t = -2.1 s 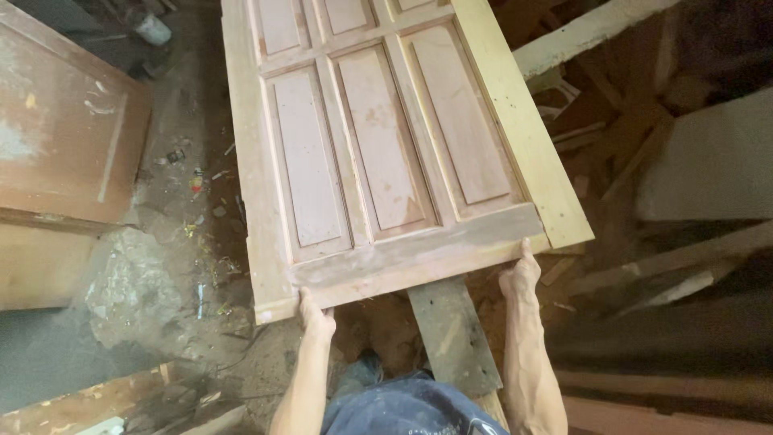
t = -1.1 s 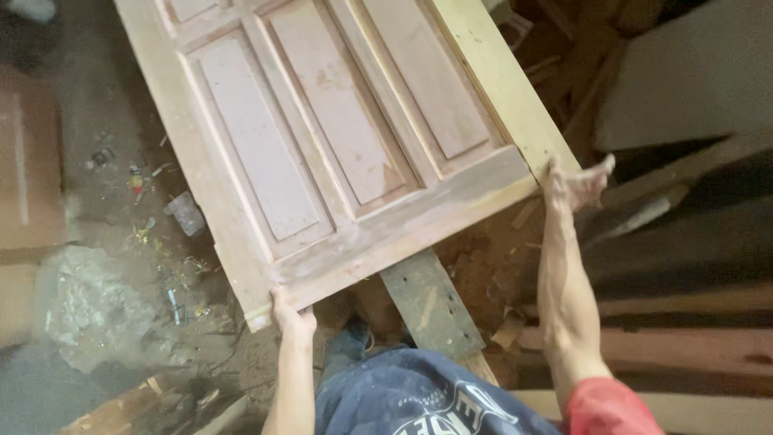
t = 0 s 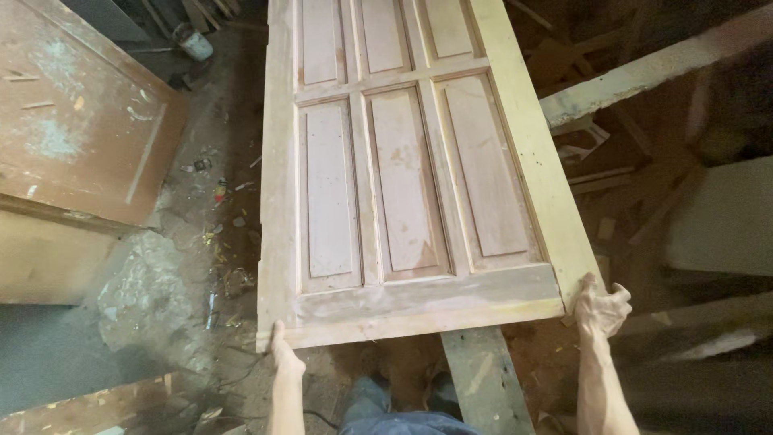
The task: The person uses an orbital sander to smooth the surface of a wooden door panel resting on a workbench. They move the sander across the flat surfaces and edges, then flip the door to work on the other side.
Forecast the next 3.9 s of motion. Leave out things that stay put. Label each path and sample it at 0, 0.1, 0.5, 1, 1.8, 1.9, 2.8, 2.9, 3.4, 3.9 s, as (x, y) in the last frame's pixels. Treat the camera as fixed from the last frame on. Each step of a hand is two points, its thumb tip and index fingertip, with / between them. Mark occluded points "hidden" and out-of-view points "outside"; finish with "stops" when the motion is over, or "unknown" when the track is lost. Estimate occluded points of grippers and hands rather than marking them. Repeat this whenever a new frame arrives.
pink paneled wooden door: (405, 157) (405, 155) (410, 196) (389, 184) (430, 193) (417, 197) (374, 181) (374, 181) (372, 152) (359, 111)
left hand: (279, 317)/(275, 324) (275, 317)/(251, 341) (283, 302)/(286, 305) (279, 301)/(285, 313) (322, 309)/(335, 322) (309, 304)/(327, 313) (259, 174)/(269, 180) (268, 156)/(275, 162) (304, 106)/(307, 117) (305, 99)/(311, 104)
right hand: (591, 273)/(617, 293) (595, 274)/(634, 301) (456, 298)/(481, 286) (421, 293)/(458, 275) (329, 306)/(346, 286) (311, 295)/(327, 277) (266, 190)/(279, 191) (279, 176)/(283, 183) (304, 165)/(306, 167) (303, 168)/(310, 168)

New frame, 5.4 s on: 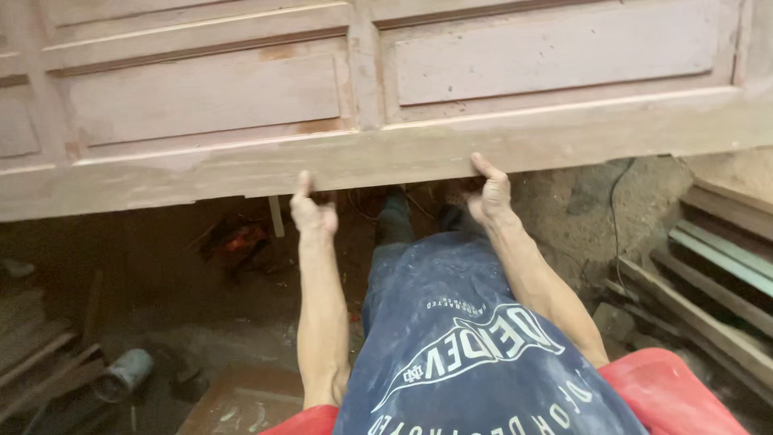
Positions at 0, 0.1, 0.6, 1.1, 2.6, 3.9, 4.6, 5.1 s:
pink paneled wooden door: (374, 85) (381, 86) (313, 12) outside outside outside outside outside
left hand: (301, 174)/(306, 172) (270, 171)/(280, 166) (266, 158)/(269, 157) (270, 149)/(277, 145) outside outside outside outside
right hand: (476, 156)/(470, 150) (470, 157)/(463, 152) (458, 160)/(457, 155) (472, 148)/(469, 143) outside outside outside unknown

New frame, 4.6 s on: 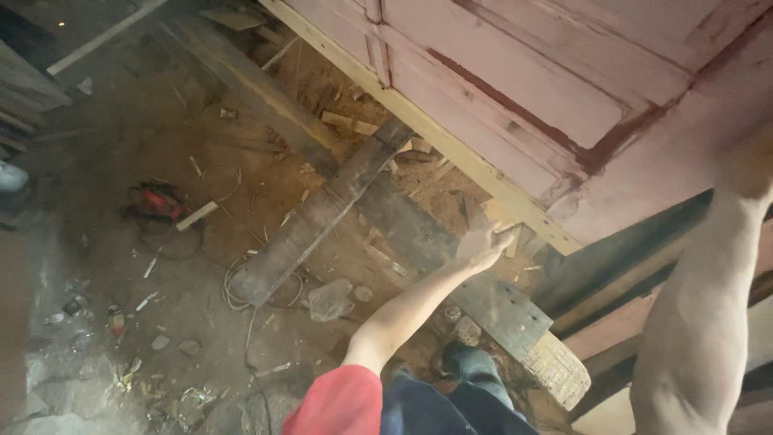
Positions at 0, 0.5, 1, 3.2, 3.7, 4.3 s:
pink paneled wooden door: (568, 85) (607, 94) (614, 2) (311, 101) (360, 128) (405, 126)
left hand: (512, 236)/(500, 221) (552, 237)/(540, 246) (554, 202)/(561, 210) (385, 303)/(405, 313) (396, 300)/(416, 308) (421, 288)/(445, 289)
right hand: (749, 86)/outside outside outside unknown

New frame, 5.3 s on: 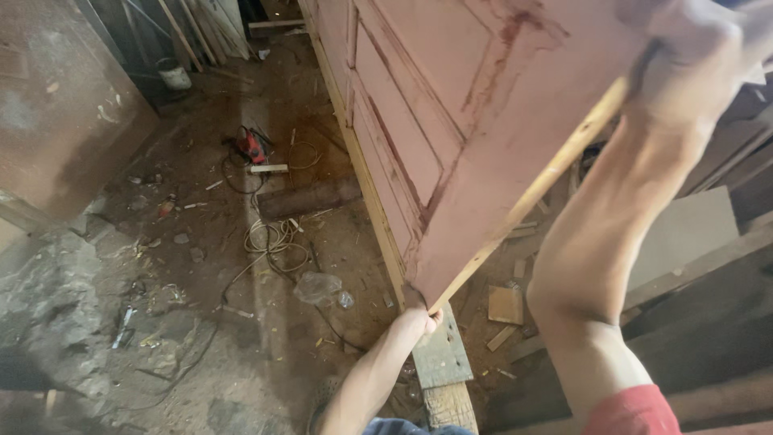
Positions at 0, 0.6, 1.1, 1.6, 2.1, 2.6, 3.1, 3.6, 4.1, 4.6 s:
pink paneled wooden door: (453, 115) (510, 107) (502, 145) (471, 194) (469, 190) (461, 194) (438, 183) (441, 169) (445, 180) (471, 248)
left hand: (402, 282)/(426, 293) (412, 286)/(431, 299) (396, 292)/(401, 316) (392, 302)/(387, 335) (396, 305)/(388, 335) (392, 327)/(371, 332) (394, 310)/(387, 317) (364, 315)/(361, 320) (360, 313)/(355, 315) (359, 313)/(353, 315)
right hand: (661, 16)/outside outside (707, 184)/(706, 171) (626, 275)/(625, 262) (612, 263)/(606, 265) (467, 325)/(463, 329) (424, 313)/(418, 317) (390, 320)/(386, 321) (384, 319)/(382, 330) (383, 344)/(385, 343)

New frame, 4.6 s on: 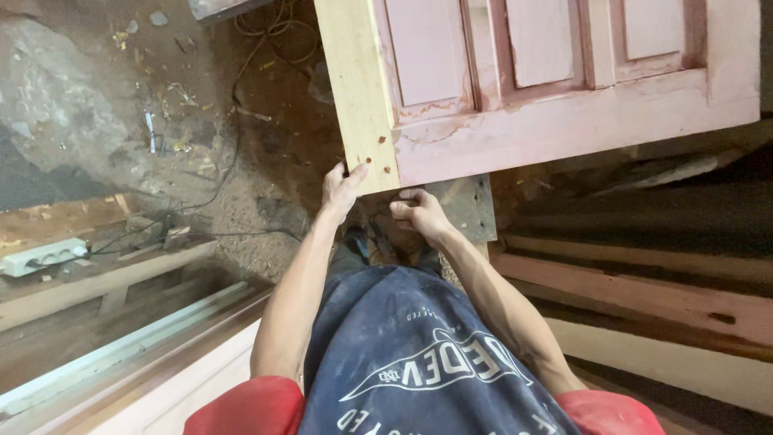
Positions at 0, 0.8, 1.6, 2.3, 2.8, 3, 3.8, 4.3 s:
pink paneled wooden door: (537, 66) (631, 2) (631, 2) (631, 2) (631, 2) (631, 2) outside outside
left hand: (366, 166)/(361, 161) (316, 187)/(321, 181) (219, 59)/(234, 65) outside outside outside outside outside
right hand: (395, 203)/(398, 197) (371, 156)/(381, 153) (359, 108)/(367, 120) outside outside outside outside outside

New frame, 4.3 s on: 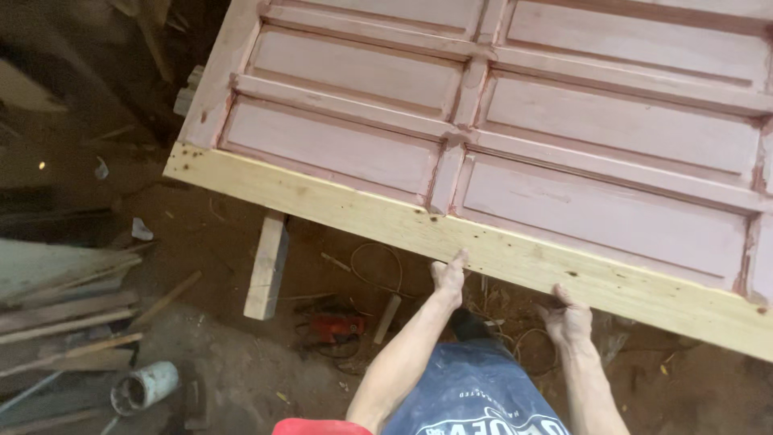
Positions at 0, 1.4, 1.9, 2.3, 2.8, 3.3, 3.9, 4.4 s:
pink paneled wooden door: (519, 139) (688, 148) (688, 148) (688, 148) outside outside outside outside
left hand: (466, 249)/(457, 249) outside outside outside outside outside outside outside
right hand: (560, 285)/(562, 272) outside outside outside outside outside outside outside

